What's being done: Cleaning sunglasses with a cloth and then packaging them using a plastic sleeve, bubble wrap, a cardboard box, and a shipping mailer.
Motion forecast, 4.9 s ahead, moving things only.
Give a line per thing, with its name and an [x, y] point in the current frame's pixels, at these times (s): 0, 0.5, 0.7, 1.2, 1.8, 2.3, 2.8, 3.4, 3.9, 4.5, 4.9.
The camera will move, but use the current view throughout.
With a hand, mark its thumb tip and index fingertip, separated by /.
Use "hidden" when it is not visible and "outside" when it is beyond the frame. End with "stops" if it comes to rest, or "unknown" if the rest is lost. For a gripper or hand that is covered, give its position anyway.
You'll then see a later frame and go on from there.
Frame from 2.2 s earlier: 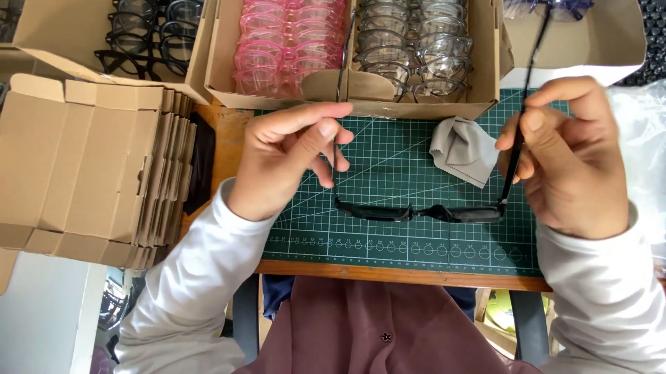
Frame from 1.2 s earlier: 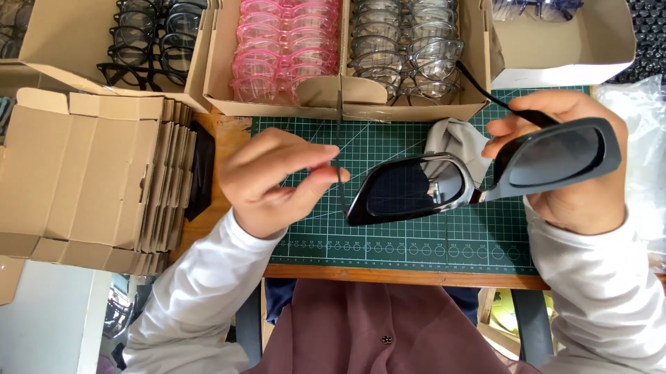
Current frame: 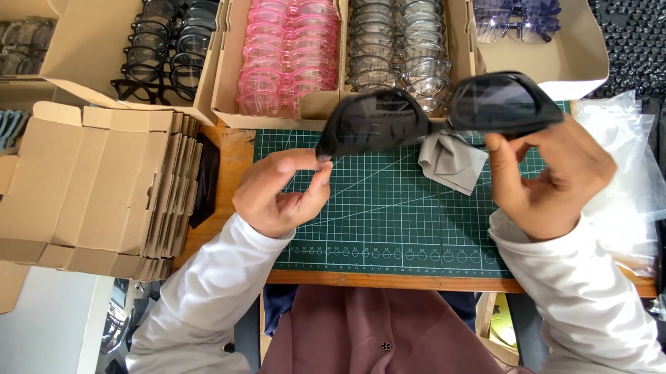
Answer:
black sunglasses: [438, 123] [441, 101] [437, 70] [404, 107] [382, 131] [375, 126] [360, 121] [369, 122] [371, 126] [400, 139] [417, 149]
light grey cleaning cloth: [452, 162] [452, 162] [452, 162] [452, 162] [452, 162] [446, 160] [452, 166] [474, 194] [476, 155] [441, 135] [453, 138]
left hand: [324, 169]/[291, 155] [334, 170]/[313, 152] [334, 162]/[322, 132] [350, 154]/[340, 148] [339, 157]/[330, 153] [322, 142]/[314, 139] [288, 130]/[283, 121] [300, 132]/[296, 123] [300, 139]/[296, 131] [343, 167]/[341, 160] [370, 179]/[363, 171]
right hand: [495, 127]/[500, 152] [492, 126]/[519, 129] [496, 131]/[546, 117] [490, 141]/[511, 136] [500, 108]/[484, 124] [452, 144]/[467, 138] [466, 144]/[480, 161] [495, 120]/[505, 140] [527, 157]/[516, 151] [456, 156]/[493, 129] [463, 131]/[515, 105]

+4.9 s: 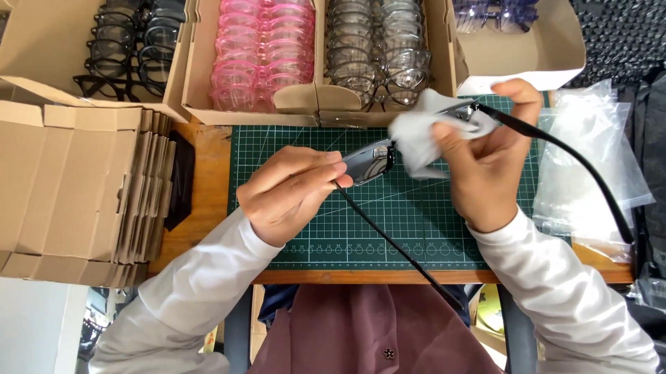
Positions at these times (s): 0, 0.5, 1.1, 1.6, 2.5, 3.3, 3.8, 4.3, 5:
black sunglasses: [393, 143] [393, 144] [405, 139] [396, 144] [408, 138] [397, 141] [395, 138] [399, 146] [407, 141]
light grey cleaning cloth: [429, 131] [425, 138] [440, 125] [429, 138] [445, 128] [434, 136] [434, 135] [471, 114] [447, 124]
left hand: [347, 175]/[338, 167] [349, 170]/[344, 166] [352, 175]/[343, 168] [347, 172]/[340, 167] [356, 178]/[347, 172] [353, 183]/[345, 174] [354, 178]/[344, 173] [341, 173]/[336, 174] [358, 193]/[350, 181]
right hand: [440, 123]/[490, 96] [426, 131]/[494, 69] [440, 122]/[500, 62] [427, 135]/[474, 70] [448, 123]/[494, 66] [430, 133]/[471, 67] [429, 137]/[473, 68] [462, 110]/[516, 69] [453, 119]/[477, 72]

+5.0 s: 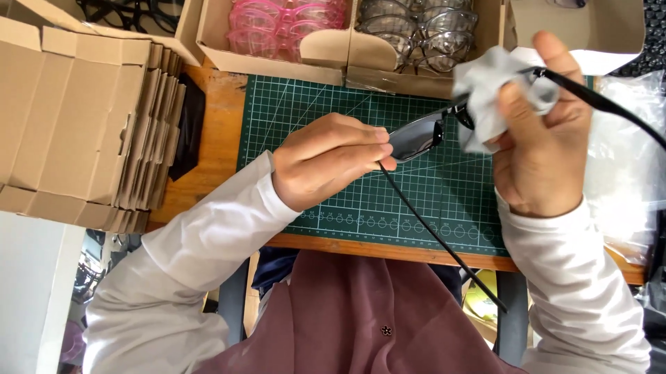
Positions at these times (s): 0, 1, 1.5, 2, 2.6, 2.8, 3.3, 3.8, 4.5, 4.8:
black sunglasses: [448, 110] [457, 120] [447, 128] [456, 125] [454, 124] [451, 118] [474, 112] [449, 133] [466, 120] [458, 109]
light grey cleaning cloth: [496, 96] [512, 102] [476, 126] [496, 117] [495, 115] [484, 105] [452, 120] [481, 133] [433, 140] [437, 143]
left hand: [388, 161]/[385, 145] [390, 168]/[389, 156] [397, 175]/[387, 163] [400, 177]/[391, 168] [398, 177]/[391, 169] [403, 177]/[392, 168] [404, 179]/[399, 171] [396, 179]/[391, 170] [405, 184]/[401, 174] [413, 183]/[410, 177]
right hand: [502, 92]/[535, 42] [511, 100]/[557, 44] [480, 123]/[535, 44] [484, 117]/[550, 41] [505, 95]/[581, 28] [514, 94]/[561, 27] [487, 125]/[494, 45] [480, 136]/[492, 57] [431, 160]/[452, 85] [435, 135]/[454, 96]

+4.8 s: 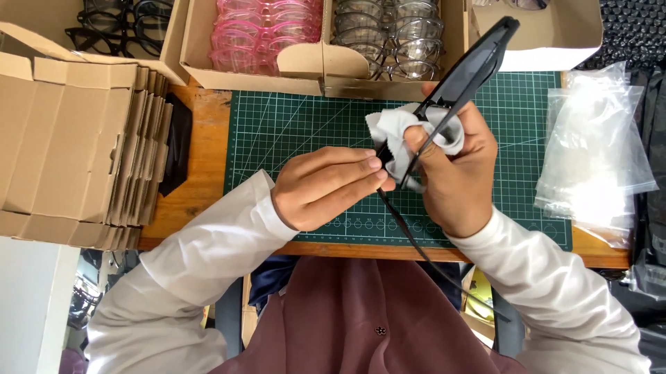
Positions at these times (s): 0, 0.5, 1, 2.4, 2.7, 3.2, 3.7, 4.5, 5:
black sunglasses: [426, 106] [418, 104] [413, 108] [414, 127] [435, 136] [417, 139] [415, 163] [396, 136] [422, 148]
light grey cleaning cloth: [410, 139] [421, 134] [427, 140] [485, 105] [523, 98] [485, 97] [568, 73] [525, 82] [428, 143]
left hand: [391, 179]/[385, 172] [394, 181]/[385, 174] [390, 182]/[384, 177] [362, 182]/[360, 171] [374, 196]/[372, 182] [368, 189]/[360, 174] [378, 203]/[363, 190] [369, 160]/[353, 155] [396, 189]/[379, 178]
right hand: [407, 132]/[423, 94] [403, 131]/[449, 114] [416, 137]/[437, 147] [480, 74]/[545, 73] [520, 64]/[594, 71] [475, 70]/[552, 65] [582, 38]/[644, 50] [563, 78]/[541, 113] [449, 116]/[450, 125]

